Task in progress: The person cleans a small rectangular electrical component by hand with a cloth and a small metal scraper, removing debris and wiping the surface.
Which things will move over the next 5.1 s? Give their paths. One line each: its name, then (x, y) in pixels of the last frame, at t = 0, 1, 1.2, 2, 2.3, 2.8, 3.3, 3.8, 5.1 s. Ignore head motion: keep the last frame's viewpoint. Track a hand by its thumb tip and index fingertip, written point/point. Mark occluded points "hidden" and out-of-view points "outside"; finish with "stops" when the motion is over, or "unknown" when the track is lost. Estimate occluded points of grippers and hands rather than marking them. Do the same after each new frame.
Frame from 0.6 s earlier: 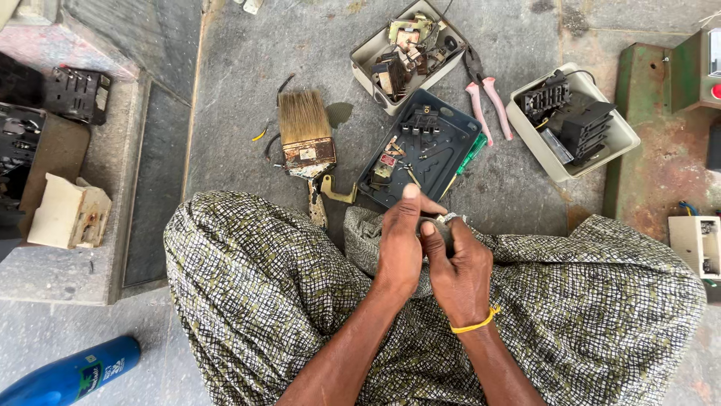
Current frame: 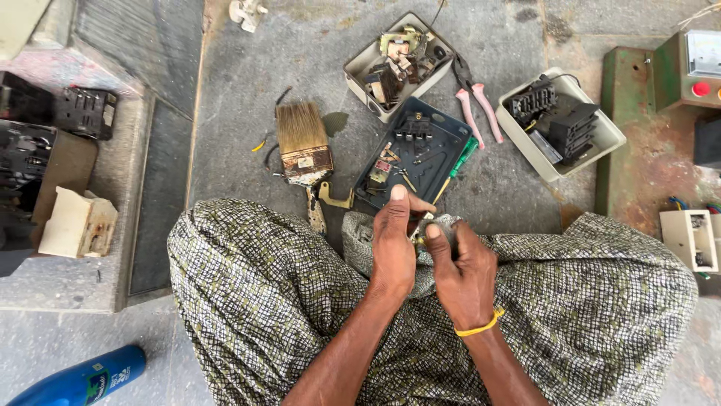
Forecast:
small rectangular metal component: (425, 223) (430, 224) (431, 224) (433, 224) (433, 224) (413, 230) (417, 220) (415, 217) (409, 223)
small yellow-handled metal scraper: (419, 239) hidden hidden (418, 240) (417, 242) (438, 242) (412, 248) (415, 249) (412, 255)
left hand: (395, 192)/(430, 215) (397, 195)/(432, 218) (397, 196)/(432, 217) (393, 199)/(431, 222) (401, 201)/(433, 223) (390, 191)/(427, 209) (412, 203)/(420, 202) (405, 199)/(415, 203) (407, 201)/(411, 201)
right hand: (430, 225)/(440, 244) (427, 231)/(435, 250) (430, 226)/(438, 251) (425, 227)/(429, 245) (427, 228)/(430, 248) (454, 227)/(455, 255) (419, 239)/(433, 262) (423, 236)/(428, 258) (422, 239)/(418, 263)

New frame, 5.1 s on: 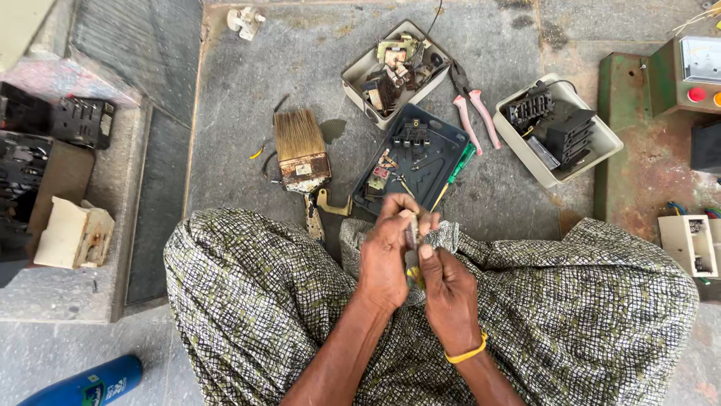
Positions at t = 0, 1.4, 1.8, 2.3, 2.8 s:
small yellow-handled metal scraper: (413, 267) (412, 271) (416, 266) (440, 265) (421, 269)
left hand: (408, 214)/(412, 214) (404, 214)/(411, 216) (408, 217)/(414, 220) (390, 202)/(396, 202) (362, 192)/(403, 199)
right hand: (423, 252)/(419, 275) (422, 253)/(412, 273) (427, 243)/(419, 270) (450, 248)/(434, 258) (422, 253)/(423, 235)

